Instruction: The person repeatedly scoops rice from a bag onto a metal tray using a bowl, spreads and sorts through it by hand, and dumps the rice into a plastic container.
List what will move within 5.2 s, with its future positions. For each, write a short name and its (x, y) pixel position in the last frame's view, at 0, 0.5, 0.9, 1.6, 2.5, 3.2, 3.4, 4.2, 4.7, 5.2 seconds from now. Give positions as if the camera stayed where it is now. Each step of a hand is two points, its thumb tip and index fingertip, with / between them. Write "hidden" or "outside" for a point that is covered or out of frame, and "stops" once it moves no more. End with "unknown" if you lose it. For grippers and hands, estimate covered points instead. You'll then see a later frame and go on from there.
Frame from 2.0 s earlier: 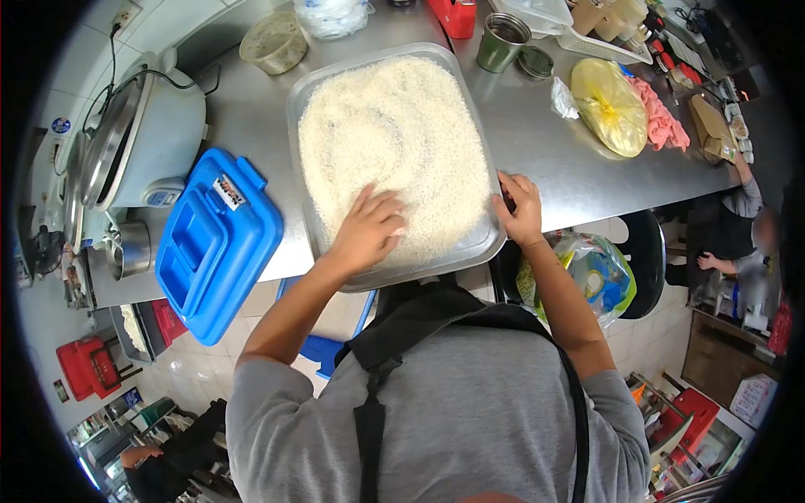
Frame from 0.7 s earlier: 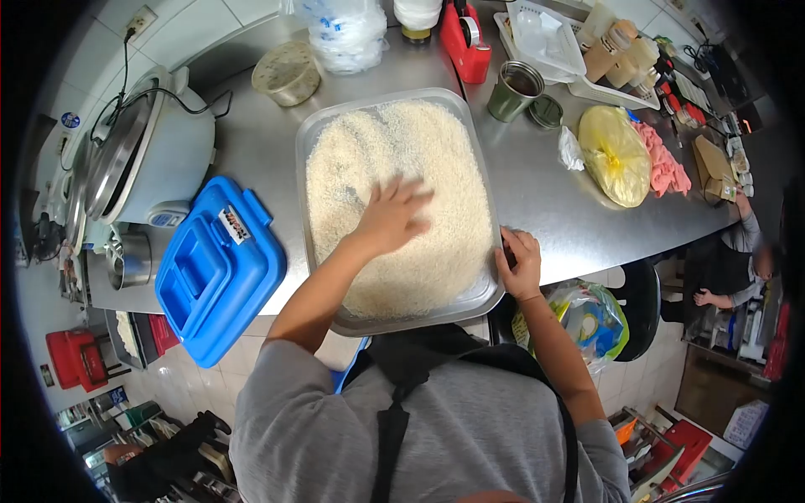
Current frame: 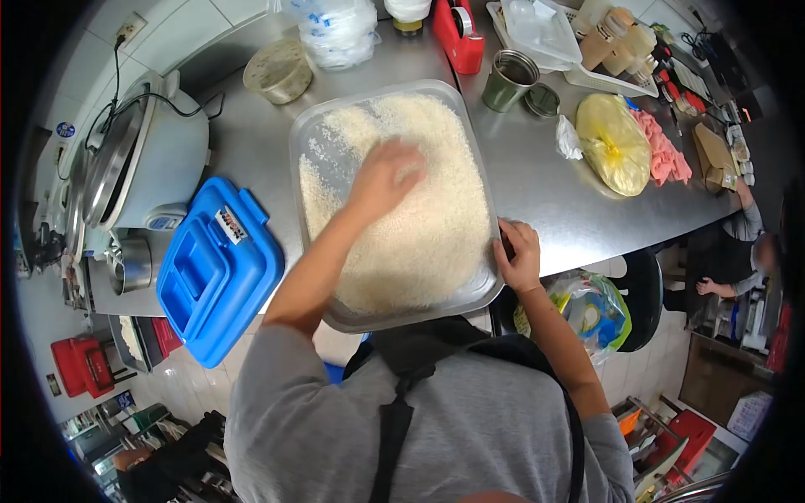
rectangular metal tray: (396, 204) (396, 204) (396, 204) (396, 204) (399, 262) (365, 395) (372, 395) (346, 385) (363, 390) (408, 336)
left hand: (427, 181)/(423, 161) (439, 208)/(443, 182) (422, 275)/(435, 240) (404, 222)/(387, 189) (336, 355)/(336, 348) (358, 460)/(365, 460) (358, 451)/(366, 452) (317, 443)/(323, 439) (379, 451)/(371, 442) (354, 419)/(357, 411)
right hand: (497, 243)/(500, 221) (498, 243)/(501, 222) (498, 240)/(500, 219) (498, 239)/(499, 219) (506, 290)/(508, 274) (435, 394)/(434, 387) (419, 377)/(420, 368) (361, 345)/(366, 345) (420, 398)/(410, 385) (504, 382)/(516, 365)

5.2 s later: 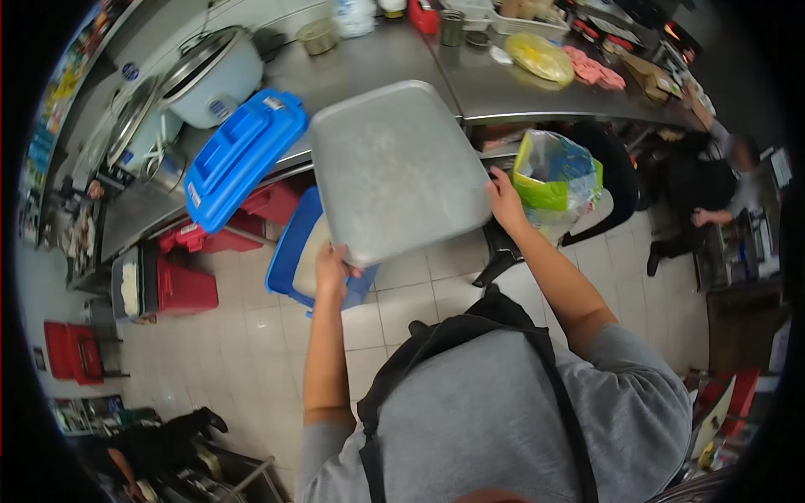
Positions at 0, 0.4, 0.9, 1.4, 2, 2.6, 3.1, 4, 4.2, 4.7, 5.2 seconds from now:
rectangular metal tray: (399, 170) (395, 127) (413, 115) stops
round steel bowl: hidden (546, 188) (546, 188) (558, 191) (557, 194) (526, 223) (537, 218) (533, 198) (529, 196) (517, 185) (391, 122)
green and yellow plastic rice bag: (556, 180) (556, 180) (573, 190) (563, 184) (560, 180) (549, 193) (542, 193) (542, 196) (541, 197) (555, 196) (545, 187)
left hand: (344, 247)/(348, 241) (368, 178)/(356, 171) (557, 150)/(555, 144) (561, 185)/(559, 181) (574, 178)/(573, 174) (536, 205)/(536, 197) (538, 192)/(537, 182) (536, 183)/(528, 173) (531, 181)/(524, 172) (525, 169)/(518, 162) (398, 121)/(386, 115)
right hand: (488, 186)/(494, 169) (564, 199)/(566, 180) (605, 172)/(604, 162) (606, 184)/(601, 162) (600, 187)/(605, 166) (594, 190)/(600, 172) (600, 185)/(595, 163) (581, 207)/(580, 208) (582, 208)/(580, 209) (586, 205)/(582, 203) (577, 186)/(574, 179)

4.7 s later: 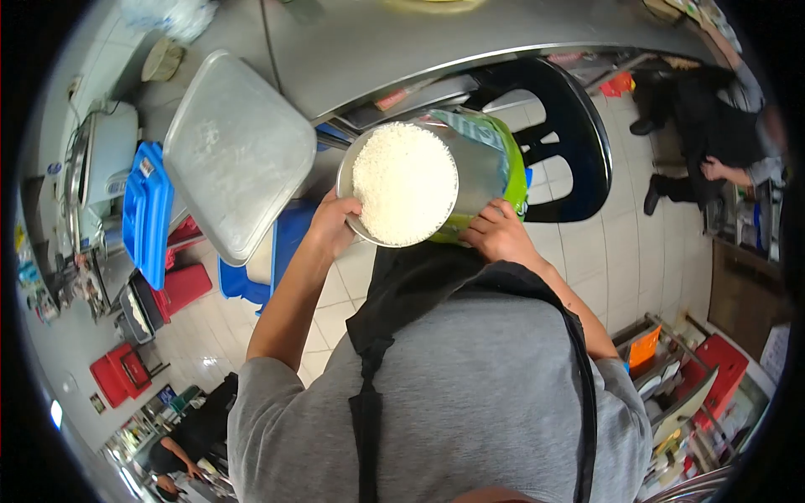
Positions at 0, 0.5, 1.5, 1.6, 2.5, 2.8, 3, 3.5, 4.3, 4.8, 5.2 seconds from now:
rectangular metal tray: (237, 156) (237, 156) (237, 156) (237, 156) (219, 101) (233, 105) (247, 101) stops
round steel bowl: (398, 184) (224, 162) (201, 112) (297, 117) (449, 173) stops
green and yellow plastic rice bag: (472, 174) (456, 163) (461, 172) stops
left hand: (359, 209)/(367, 179) (200, 202)/(202, 179) (168, 167)/(149, 147) (230, 165)/(227, 137) (262, 142)/(256, 118) (213, 116)/(206, 94) (226, 95)/(226, 72) (220, 62)/(220, 45) (223, 53)/(225, 37) (241, 115)/(241, 91) (208, 136)/(193, 116)
right hand: (471, 245)/(466, 239) (454, 220)/(443, 212) (292, 154)/(295, 155) (313, 190)/(318, 177) (371, 140)/(341, 80) (320, 125)/(266, 106) (325, 128)/(272, 114) (327, 126)/(280, 105) (328, 127)/(277, 100) stops

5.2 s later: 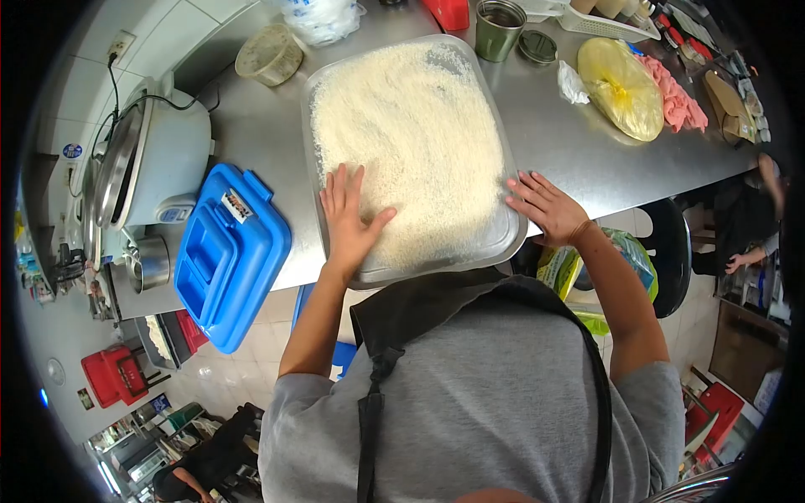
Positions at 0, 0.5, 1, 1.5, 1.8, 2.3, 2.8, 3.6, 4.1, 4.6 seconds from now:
left hand: (396, 210)/(371, 172) (486, 203)/(492, 170) (411, 156)/(410, 134) (466, 221)/(462, 179) (464, 141)/(458, 106) (457, 125)/(447, 96) (413, 238)/(417, 215) (424, 229)/(422, 195) (405, 268)/(405, 233) (454, 186)/(458, 155)

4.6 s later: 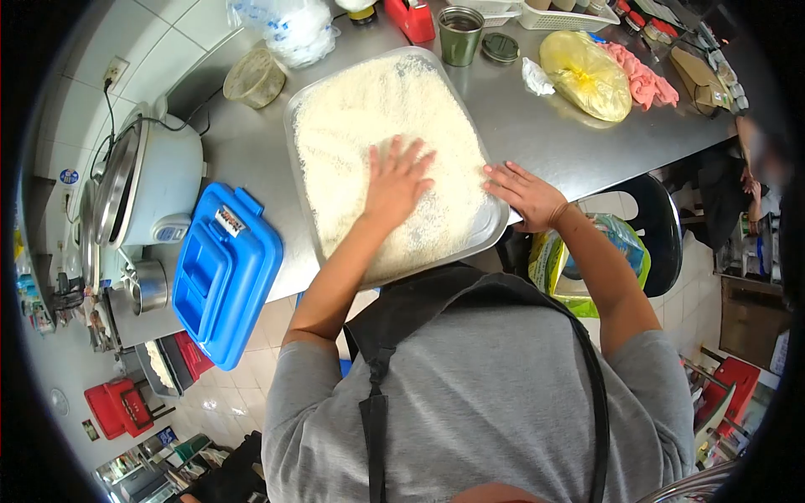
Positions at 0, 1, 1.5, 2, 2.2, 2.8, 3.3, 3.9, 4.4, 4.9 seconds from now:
rectangular metal tray: (394, 166) (394, 166) (394, 166) (394, 166) (394, 166) (394, 173) (411, 280) (386, 368) (378, 360) (371, 361)
left hand: (431, 183)/(432, 153) (435, 216)/(441, 191) (425, 150)/(430, 123) (422, 178)/(410, 150) (430, 216)/(424, 189) (326, 279)/(317, 268) (399, 398)/(389, 382) (400, 445)/(394, 436) (350, 431)/(356, 424) (340, 440)/(346, 432)
right hand: (520, 226)/(485, 183) (520, 228)/(485, 183) (521, 227)/(486, 182) (518, 227)/(486, 183) (517, 226)/(487, 184) (517, 239)/(505, 209) (515, 280)/(506, 285) (438, 354)/(443, 355) (383, 313)/(393, 311) (369, 310)/(380, 309)

